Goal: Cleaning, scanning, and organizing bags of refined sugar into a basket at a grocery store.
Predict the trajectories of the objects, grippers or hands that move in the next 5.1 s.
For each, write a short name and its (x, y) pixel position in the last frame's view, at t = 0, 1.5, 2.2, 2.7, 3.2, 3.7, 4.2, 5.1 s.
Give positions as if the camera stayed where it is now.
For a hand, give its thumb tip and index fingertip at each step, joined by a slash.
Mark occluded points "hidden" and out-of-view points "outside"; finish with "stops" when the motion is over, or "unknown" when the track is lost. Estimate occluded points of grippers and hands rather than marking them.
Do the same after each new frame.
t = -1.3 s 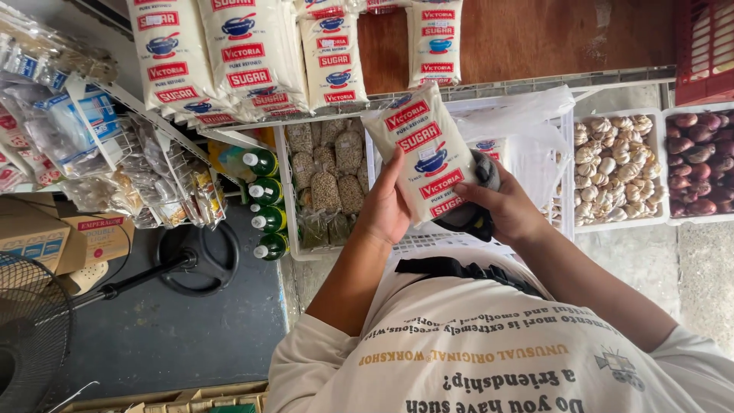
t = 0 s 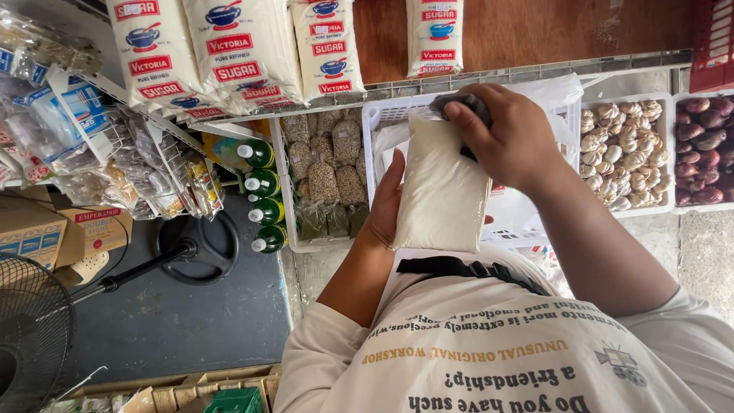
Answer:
small Victoria sugar bag: (442, 186) (486, 142) (481, 165) (477, 165) (480, 168) (485, 139) stops
gray and yellow cleaning cloth: (461, 112) (508, 5) stops
small Victoria sugar bag: (328, 46) (328, 46) (328, 46) (328, 46) (328, 46) (328, 46) (328, 46) (333, 62)
left hand: (386, 153)/(442, 155) (461, 134)/(452, 120) (452, 145)/(448, 147) (452, 158)/(445, 158) (469, 202)/(450, 187) (375, 119)/(401, 113) (304, 106)/(330, 98) (318, 123)/(337, 118)
right hand: (452, 109)/(457, 99) (477, 165)/(476, 136) (481, 173)/(480, 162) (482, 164)/(491, 158) (483, 160)/(502, 142) (445, 120)/(450, 117) (352, 60)/(354, 56) (347, 65)/(349, 65)

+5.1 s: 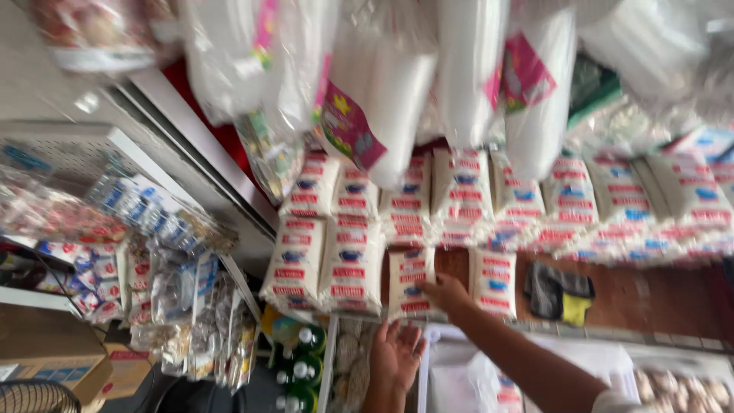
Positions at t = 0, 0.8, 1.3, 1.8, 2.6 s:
gray and yellow cleaning cloth: (559, 294) (559, 294) (539, 260) (489, 350) (489, 368)
small Victoria sugar bag: (411, 282) (463, 363) (470, 358) (483, 345) (472, 342)
left hand: (384, 322)/(399, 322) (449, 373)/(452, 363) (428, 348)/(458, 349) (426, 334)/(479, 339) (426, 332)/(468, 331)
right hand: (417, 282)/(416, 282) (515, 295)/(525, 275) (545, 279)/(542, 261) (462, 400)/(455, 355) (470, 397)/(461, 361)

